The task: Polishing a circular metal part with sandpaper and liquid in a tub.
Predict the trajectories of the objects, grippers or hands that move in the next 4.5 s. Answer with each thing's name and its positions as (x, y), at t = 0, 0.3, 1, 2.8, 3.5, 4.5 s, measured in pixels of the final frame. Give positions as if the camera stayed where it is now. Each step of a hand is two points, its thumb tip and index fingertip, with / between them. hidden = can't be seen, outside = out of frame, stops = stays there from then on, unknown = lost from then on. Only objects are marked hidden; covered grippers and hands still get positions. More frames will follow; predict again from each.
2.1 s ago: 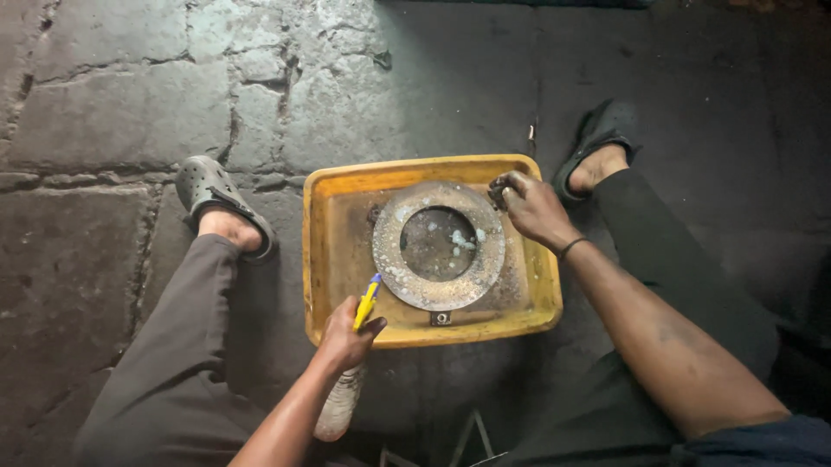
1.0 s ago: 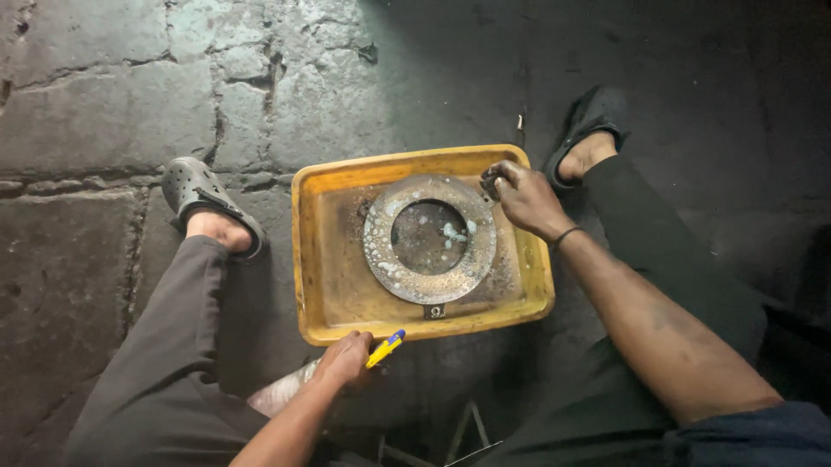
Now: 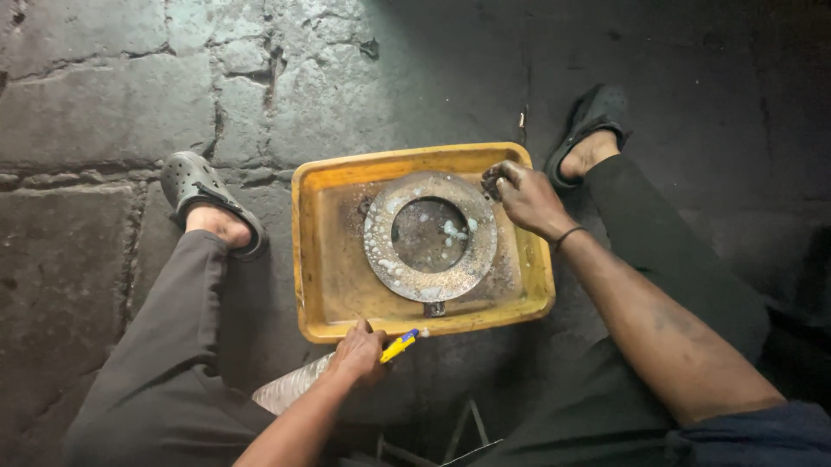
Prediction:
spray bottle with yellow and blue trigger head: (318, 372) (327, 364) (430, 326) (275, 255) (293, 245) (288, 223)
small dark piece of sandpaper: (491, 184) (494, 184) (526, 157) hidden hidden hidden
left hand: (390, 363)/(384, 342) (398, 347)/(386, 330) (466, 260)/(439, 260) (265, 326)/(251, 297) (307, 260)/(295, 244) (318, 252)/(290, 204)
right hand: (500, 180)/(490, 177) (503, 178)/(493, 173) (536, 151)/(522, 145) (387, 219)/(393, 181) (390, 216)/(399, 182) (389, 214)/(410, 179)

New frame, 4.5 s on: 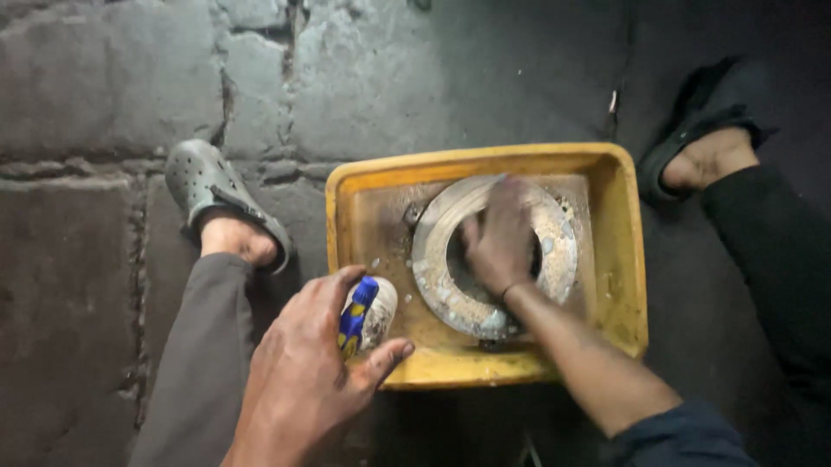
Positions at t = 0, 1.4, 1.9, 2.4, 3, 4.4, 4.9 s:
left hand: (398, 339)/(354, 264) (316, 288)/(278, 246) unknown

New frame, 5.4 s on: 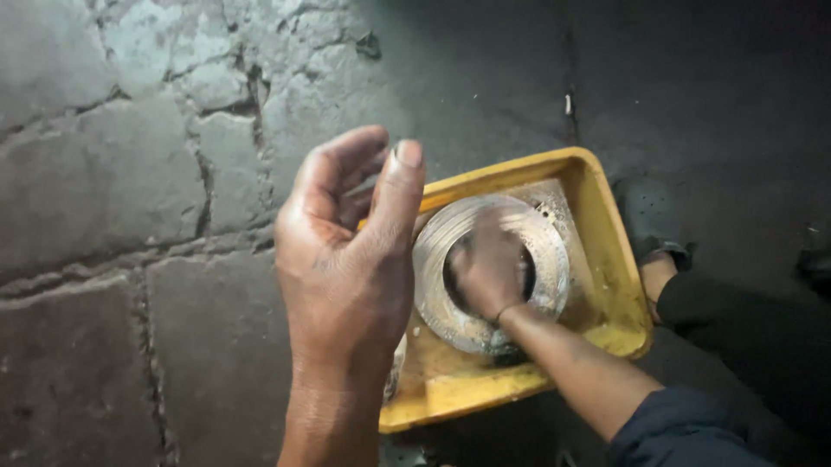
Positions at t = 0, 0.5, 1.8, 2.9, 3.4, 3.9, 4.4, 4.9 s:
small dark piece of sandpaper: (491, 218) (399, 280) hidden hidden hidden (508, 207) (516, 204) (494, 214)
left hand: (407, 152)/(380, 133) (443, 150)/(425, 139) (357, 148)/(356, 136) (340, 152)/(346, 133) (344, 145)/(352, 132) (359, 143)/(364, 134) (358, 144)/(360, 134) (365, 141)/(365, 132)
right hand: (441, 262)/(455, 216) (432, 283)/(433, 239) (459, 246)/(471, 206) (443, 272)/(454, 227) (454, 269)/(464, 224) (472, 248)/(490, 209) (470, 241)/(491, 203) (456, 254)/(471, 217)

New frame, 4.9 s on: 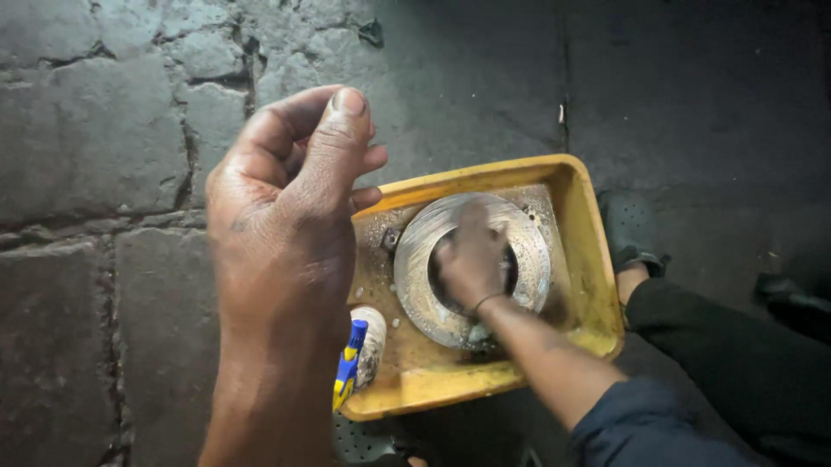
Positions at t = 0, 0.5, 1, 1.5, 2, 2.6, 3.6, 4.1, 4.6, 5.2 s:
small dark piece of sandpaper: (479, 205) (457, 214) (436, 223) (465, 214) (420, 257) hidden (489, 202) hidden hidden hidden
left hand: (354, 105)/(354, 99) (360, 98)/(362, 95) (373, 105)/(370, 101) (370, 105)/(371, 101) (375, 109)/(375, 104) (368, 116)/(370, 110) (363, 115)/(368, 113) unknown
right hand: (438, 244)/(455, 207) (416, 259)/(435, 218) (436, 245)/(437, 224) (467, 226)/(479, 205) (425, 259)/(436, 221) (433, 252)/(449, 209) (448, 244)/(471, 205) unknown

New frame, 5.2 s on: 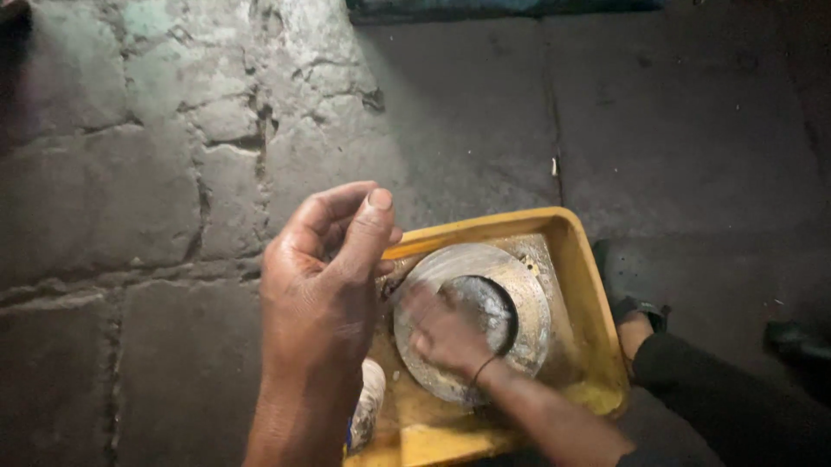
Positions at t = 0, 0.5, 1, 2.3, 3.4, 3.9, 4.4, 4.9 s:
small dark piece of sandpaper: hidden hidden (486, 255) (493, 251) hidden (386, 319) hidden hidden
left hand: (374, 200)/(376, 193) (372, 202)/(372, 194) (367, 204)/(367, 196) (344, 197)/(350, 188) (190, 222)/(292, 212) (237, 210)/(293, 215) (240, 208)/(291, 213) (222, 209)/(268, 213)
right hand: (422, 321)/(422, 284) (430, 309)/(432, 270) (448, 297)/(462, 256) (450, 297)/(459, 257) (435, 315)/(448, 276) (405, 335)/(413, 288) (427, 313)/(430, 278) (439, 297)/(448, 255)

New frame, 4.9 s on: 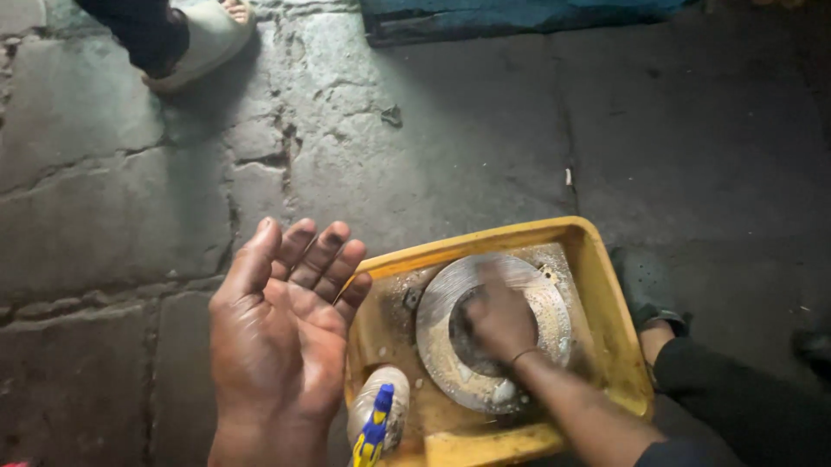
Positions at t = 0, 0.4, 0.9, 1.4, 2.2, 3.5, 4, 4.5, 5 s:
small dark piece of sandpaper: hidden hidden (516, 255) (508, 259) (533, 294) (633, 210) (647, 212) (618, 244) (570, 286)
left hand: (266, 228)/(305, 231) (272, 229)/(312, 232) (272, 222)/(314, 228) (263, 223)/(303, 228) (228, 255)/(269, 260) (257, 167)/(279, 187) unknown
right hand: (456, 311)/(465, 270) (460, 305)/(468, 266) (470, 295)/(484, 260) (499, 297)/(499, 259) (529, 306)/(532, 295) (669, 229)/(646, 201) (687, 228)/(656, 214) (623, 259)/(608, 257) (570, 295)/(574, 285)

